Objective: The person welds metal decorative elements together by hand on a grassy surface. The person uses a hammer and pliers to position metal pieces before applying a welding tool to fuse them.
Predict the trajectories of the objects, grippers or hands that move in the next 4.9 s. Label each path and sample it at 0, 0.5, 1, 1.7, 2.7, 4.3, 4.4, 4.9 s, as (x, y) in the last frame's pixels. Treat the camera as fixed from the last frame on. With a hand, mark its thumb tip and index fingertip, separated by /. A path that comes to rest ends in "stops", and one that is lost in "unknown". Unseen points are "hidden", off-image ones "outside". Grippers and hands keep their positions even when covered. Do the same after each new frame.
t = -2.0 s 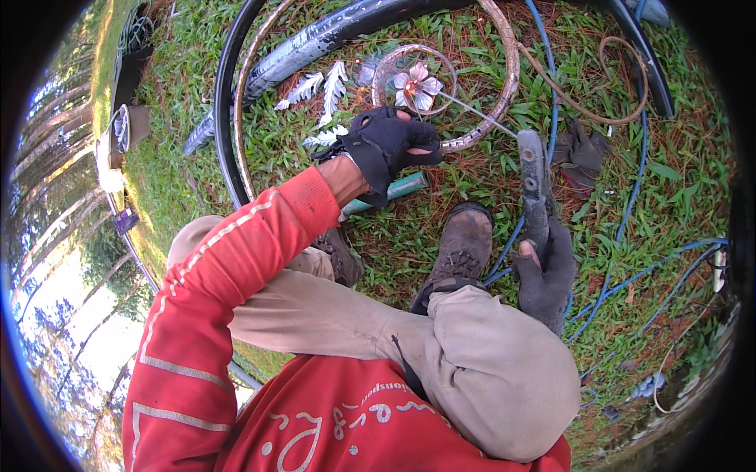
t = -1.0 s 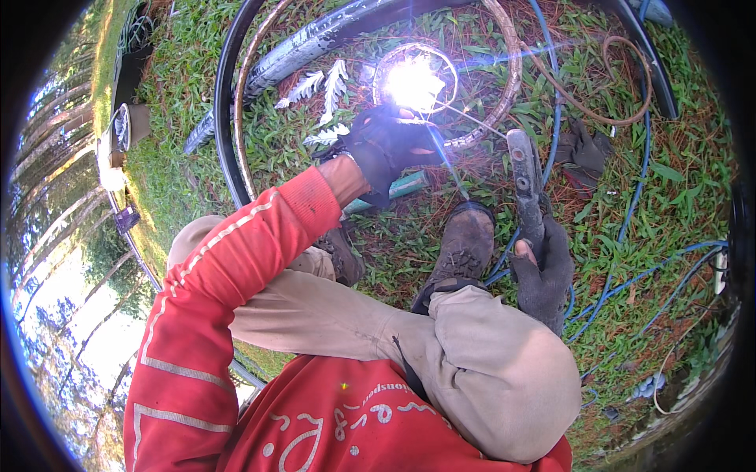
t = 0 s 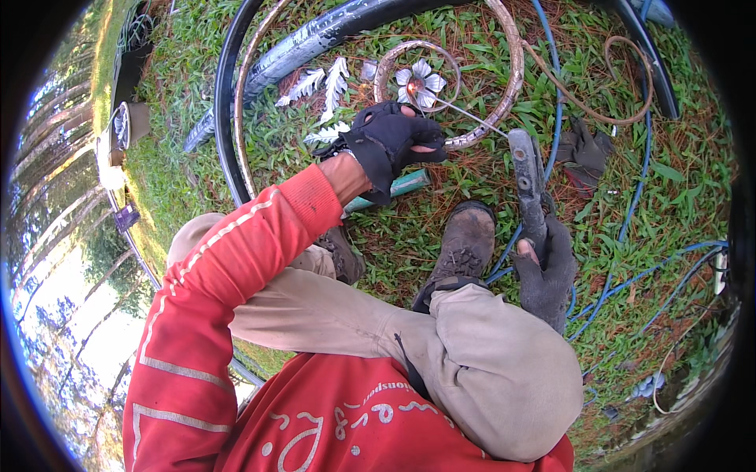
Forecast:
left hand: (430, 138)/(428, 135) (417, 147)/(426, 141) (434, 147)/(432, 140) (429, 129)/(428, 130) (430, 124)/(430, 127) (426, 114)/(422, 119) stops

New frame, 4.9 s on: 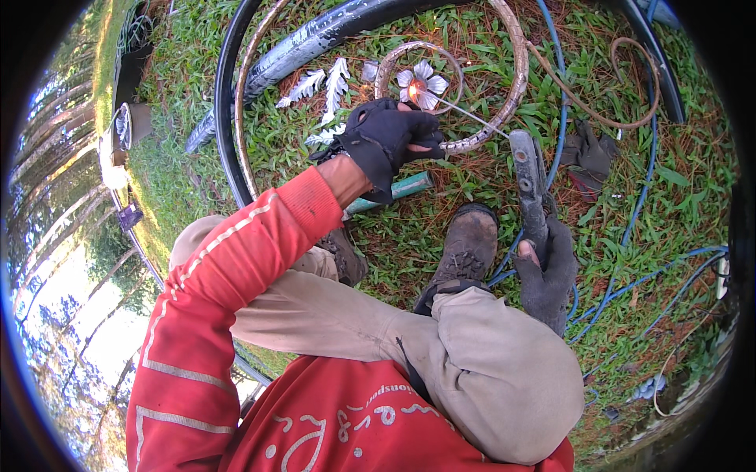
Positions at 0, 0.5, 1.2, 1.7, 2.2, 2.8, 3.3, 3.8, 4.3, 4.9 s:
left hand: (429, 114)/(425, 117) (427, 111)/(430, 115) (415, 121)/(413, 118) (371, 83)/(377, 67) (394, 76)/(408, 68) (437, 48)/(460, 41) (439, 76)/(450, 53) (431, 69)/(465, 63) (436, 73)/(453, 65) (432, 62)/(447, 60)
right hand: (520, 242)/(541, 222) (519, 241)/(537, 221) (521, 239)/(539, 217) (526, 244)/(547, 221) (521, 246)/(542, 221) (514, 246)/(538, 222) (510, 246)/(537, 220) (511, 241)/(534, 215) (502, 246)/(533, 215) (511, 243)/(537, 220)

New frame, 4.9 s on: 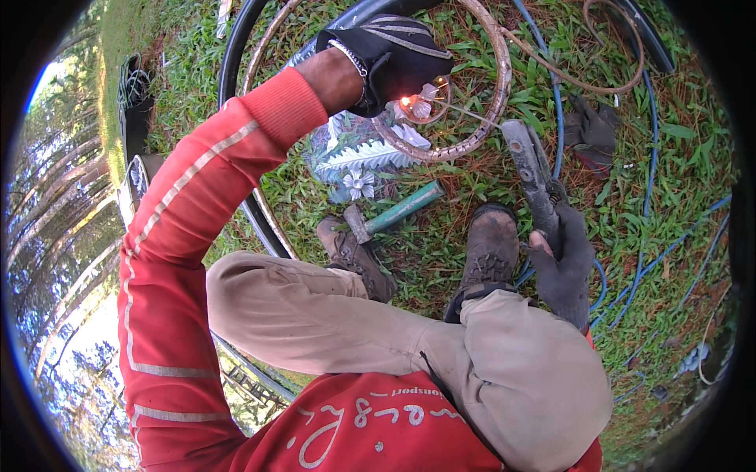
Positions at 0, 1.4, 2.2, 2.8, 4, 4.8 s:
welding electrode holder with rod: (534, 181) (524, 180) (526, 177) (523, 178) (487, 219) (543, 171)
left hand: (417, 71)/(430, 66) (419, 70)/(444, 63) (413, 62)/(440, 57) (413, 61)/(440, 59) (406, 53)/(421, 48) (407, 62)/(407, 47)
right hand: (530, 237)/(553, 209) (524, 236)/(545, 203) (529, 231)/(547, 202) (528, 231)/(545, 202) (526, 237)/(534, 215) (547, 217)/(549, 201)

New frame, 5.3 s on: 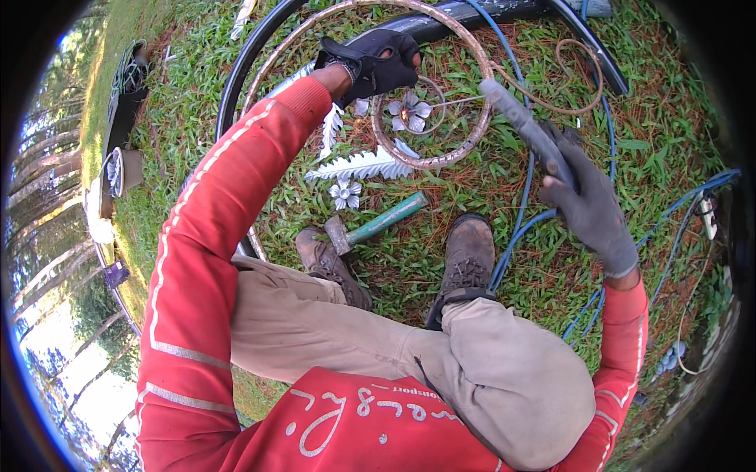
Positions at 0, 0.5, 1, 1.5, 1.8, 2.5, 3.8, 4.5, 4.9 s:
welding electrode holder with rod: (528, 130) (520, 121) (540, 184) (498, 193) (496, 193) (501, 190) (495, 192) (500, 191) (492, 192)
right hand: (545, 183)/(545, 170) (548, 166)/(551, 135) (541, 241)/(568, 203) (498, 240)/(522, 205) (495, 237)/(519, 203) (496, 237)/(522, 204) (494, 239)/(518, 205) (502, 244)/(524, 211) (491, 240)/(517, 209)

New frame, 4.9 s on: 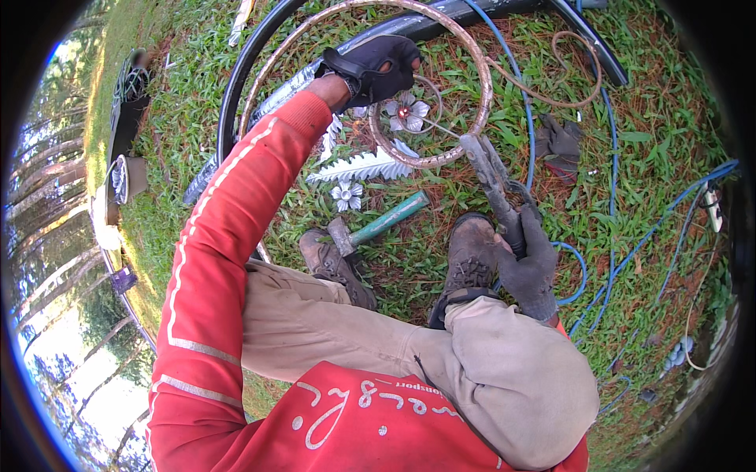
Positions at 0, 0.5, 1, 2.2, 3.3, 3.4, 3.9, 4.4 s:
left hand: (411, 80)/(414, 69) (409, 69)/(416, 63) (407, 64)/(412, 64) (412, 72)/(415, 69) (404, 58)/(410, 49) (401, 52)/(409, 46) (413, 72)/(409, 69) (415, 76)/(414, 72)

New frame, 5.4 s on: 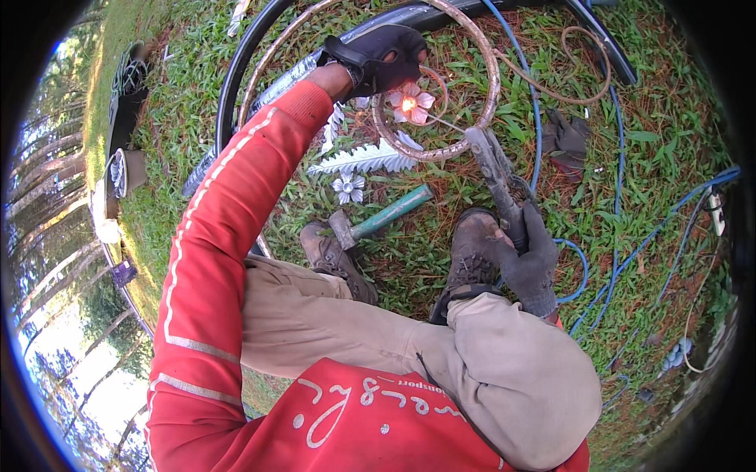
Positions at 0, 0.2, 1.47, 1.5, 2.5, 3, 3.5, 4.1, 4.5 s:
welding electrode holder with rod: (499, 185) (498, 185) (509, 175) (508, 175) (496, 183) (494, 182) (555, 172) (558, 166) (547, 165)
thin metal filler rod: (419, 73) (420, 73) hidden hidden (419, 68) hidden hidden (301, 159) hidden
left hand: (411, 64)/(419, 62) (412, 65)/(419, 62) (417, 46)/(425, 40) (419, 55)/(425, 46) (419, 59)/(418, 47) (416, 56)/(421, 47) (343, 48)/(350, 35) (287, 152)/(282, 152) (286, 174)/(278, 175)
right hand: (497, 234)/(521, 203) (497, 234)/(519, 203) (504, 227)/(533, 196) (505, 226)/(533, 196) (496, 230)/(517, 199) (494, 231)/(516, 200) (536, 222)/(559, 191) (531, 222)/(552, 193) (520, 218)/(541, 191)

